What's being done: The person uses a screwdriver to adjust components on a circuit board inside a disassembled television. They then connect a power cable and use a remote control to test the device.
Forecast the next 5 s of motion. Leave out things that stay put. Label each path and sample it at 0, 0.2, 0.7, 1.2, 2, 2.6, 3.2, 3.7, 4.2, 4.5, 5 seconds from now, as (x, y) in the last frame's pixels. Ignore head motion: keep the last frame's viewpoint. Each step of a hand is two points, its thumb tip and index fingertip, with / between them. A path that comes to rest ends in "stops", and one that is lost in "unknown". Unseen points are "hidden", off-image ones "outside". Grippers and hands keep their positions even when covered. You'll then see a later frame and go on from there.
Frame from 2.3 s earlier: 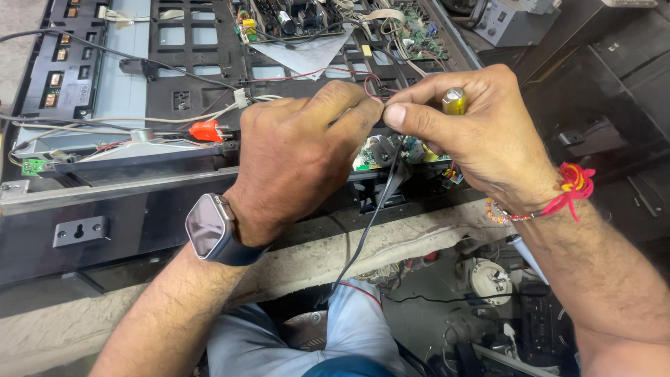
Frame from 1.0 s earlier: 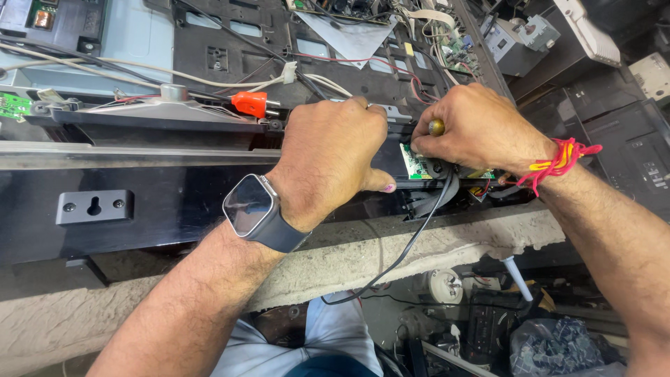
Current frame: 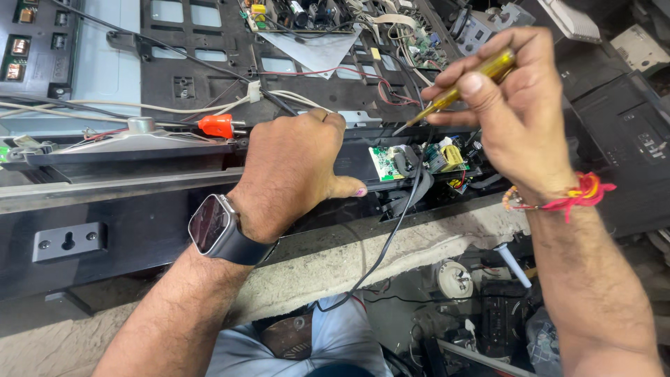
yellow screwdriver: (461, 90) (449, 101) (437, 101) (432, 107) (442, 98) (449, 94) (453, 91) (454, 92) (454, 93) (486, 101) (477, 336)
black plastic cover with green circuit board: (366, 162) (370, 163) (369, 164) (370, 164) (376, 162) (378, 161) (379, 161) (377, 161) (375, 163) (373, 160) (397, 166)
left hand: (361, 199)/(328, 131) (363, 199)/(330, 131) (364, 200)/(328, 134) (365, 200)/(330, 133) (372, 195)/(336, 128) (381, 190)/(349, 125) (384, 192)/(350, 131) (384, 188)/(350, 125) (387, 192)/(350, 129) (391, 194)/(361, 131) (560, 320)/(478, 195)
right hand: (468, 76)/(489, 55) (450, 85)/(468, 66) (437, 87)/(454, 66) (428, 92)/(440, 44) (443, 98)/(458, 39) (442, 85)/(460, 31) (447, 87)/(459, 34) (441, 87)/(449, 42) (442, 95)/(454, 65) (481, 98)/(497, 56) (454, 307)/(464, 297)

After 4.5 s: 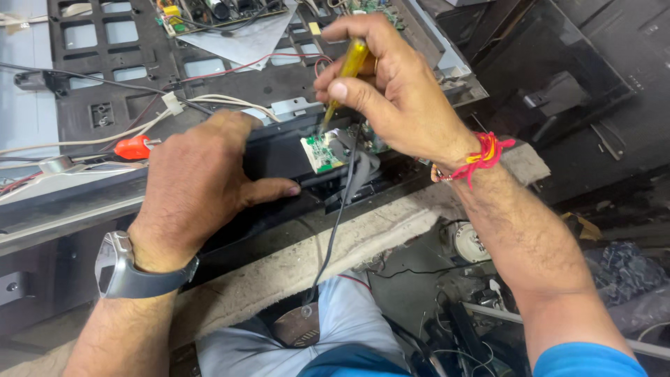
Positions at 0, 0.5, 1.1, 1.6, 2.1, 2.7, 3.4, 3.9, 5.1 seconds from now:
yellow screwdriver: (343, 82) (363, 332) (448, 316) (512, 304) (519, 249) (548, 196) (506, 130) (472, 147) (470, 148)
black plastic cover with green circuit board: (300, 154) (329, 154) (329, 154) (329, 154) (329, 154) (332, 148) (324, 151) stops
left hand: (293, 192)/(246, 134) (286, 345)/(340, 187) (335, 360)/(340, 258) outside/(435, 248) (483, 276)/(501, 253) (453, 162)/(434, 76) (402, 143)/(413, 99) (394, 142)/(409, 108) (394, 131)/(402, 116)
right hand: (337, 80)/(337, 31) (344, 304)/(334, 297) (384, 352)/(378, 342) (461, 284)/(459, 277) (481, 256)/(469, 252) (514, 193)/(500, 189) (474, 124)/(474, 116) (463, 139)/(451, 124) (451, 134)/(448, 124)

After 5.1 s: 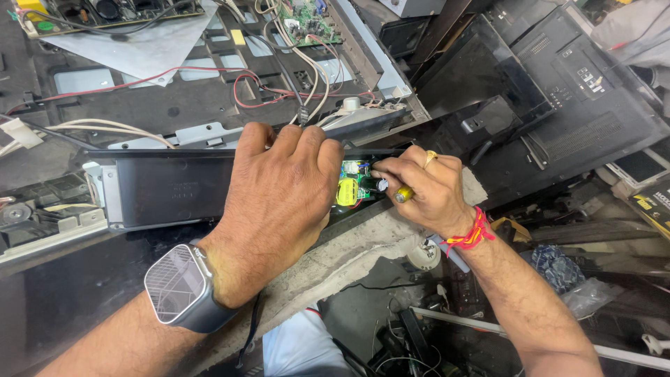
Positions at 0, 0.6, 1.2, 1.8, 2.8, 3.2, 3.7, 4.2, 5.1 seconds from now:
yellow screwdriver: (404, 194) (402, 203) (405, 199) (423, 226) (435, 233) (437, 230) (418, 196) (426, 185) (426, 161)
left hand: (313, 182)/(321, 166) (315, 185)/(320, 168) (321, 189)/(325, 165) (362, 213)/(370, 195) (343, 203)/(349, 197) (351, 200)/(341, 189) (329, 236)/(293, 173) (320, 224)/(298, 164) (319, 214)/(300, 165)
right hand: (385, 175)/(380, 167) (395, 180)/(379, 165) (392, 169)/(388, 162) (383, 195)/(389, 190) (372, 193)/(373, 187) (387, 188)/(388, 185) (386, 181)/(386, 173) (391, 184)/(378, 175) (395, 177)/(381, 171)

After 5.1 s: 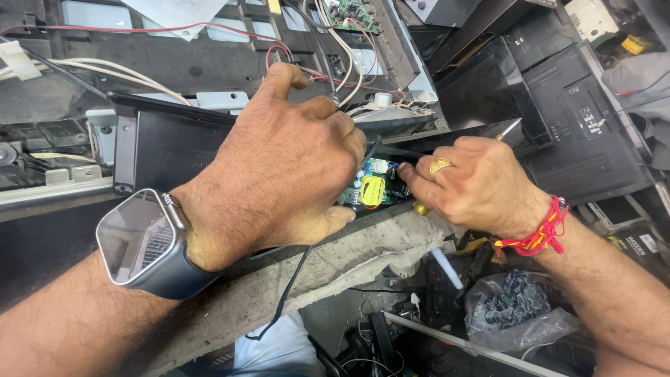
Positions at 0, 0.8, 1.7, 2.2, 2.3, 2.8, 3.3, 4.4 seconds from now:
yellow screwdriver: (461, 171) (429, 192) (440, 194) (429, 201) (428, 203) (428, 208) (433, 209) (443, 208)
black plastic cover with green circuit board: (262, 165) (266, 166) (269, 164) (268, 162) (271, 163) (277, 166) (303, 172) (295, 177)
left hand: (340, 208)/(329, 151) (341, 212)/(338, 149) (345, 217)/(340, 142) (346, 217)/(336, 146) (350, 218)/(342, 142) (354, 226)/(349, 142) (399, 207)/(411, 152) (406, 190)/(412, 176)
right hand: (422, 182)/(409, 173) (421, 186)/(411, 172) (409, 187)/(412, 175) (425, 195)/(406, 176) (427, 198)/(409, 175) (417, 194)/(411, 172) (425, 194)/(417, 172) (419, 207)/(406, 190)

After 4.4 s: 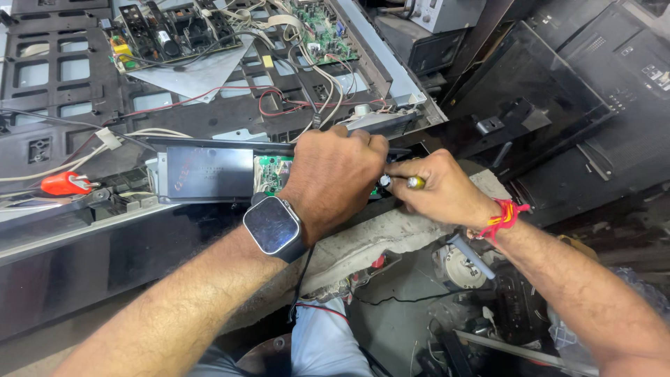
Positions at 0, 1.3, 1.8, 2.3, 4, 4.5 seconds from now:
yellow screwdriver: (416, 183) (404, 201) (420, 232) (369, 259) outside outside
black plastic cover with green circuit board: (272, 173) (262, 180) (265, 182) (277, 244) hidden hidden
left hand: (363, 170)/(364, 157) (349, 183)/(349, 164) (305, 218)/(300, 160) (344, 244)/(356, 216) unknown
right hand: (393, 186)/(381, 175) (373, 202)/(365, 176) (405, 204)/(396, 185) (409, 223)/(389, 210) outside outside

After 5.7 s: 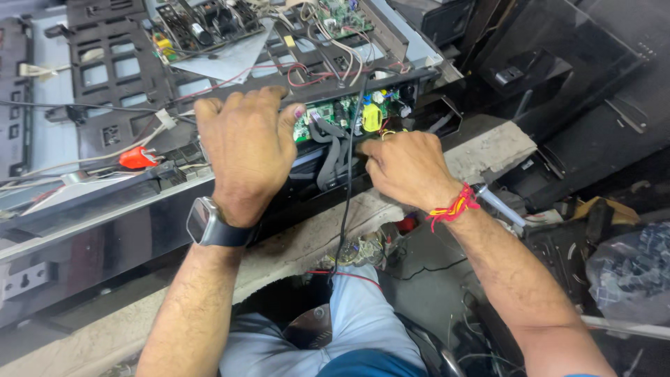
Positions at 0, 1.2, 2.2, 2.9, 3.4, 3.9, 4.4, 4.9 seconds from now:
black plastic cover with green circuit board: (314, 113) (314, 114) (340, 106) hidden hidden hidden (347, 110) (346, 105)
gray foam-wrapped cable with white connector: (362, 150) (365, 141) hidden hidden hidden hidden (380, 143) (367, 131)
left hand: (297, 109)/(283, 96) (316, 123)/(282, 112) (364, 91)/(341, 79) (358, 110)/(334, 98) (345, 125)/(316, 108) (353, 125)/(331, 109) (336, 136)/(304, 111) (339, 136)/(319, 96)
right hand: (375, 163)/(365, 153) (359, 148)/(362, 132) (396, 105)/(388, 99) unknown

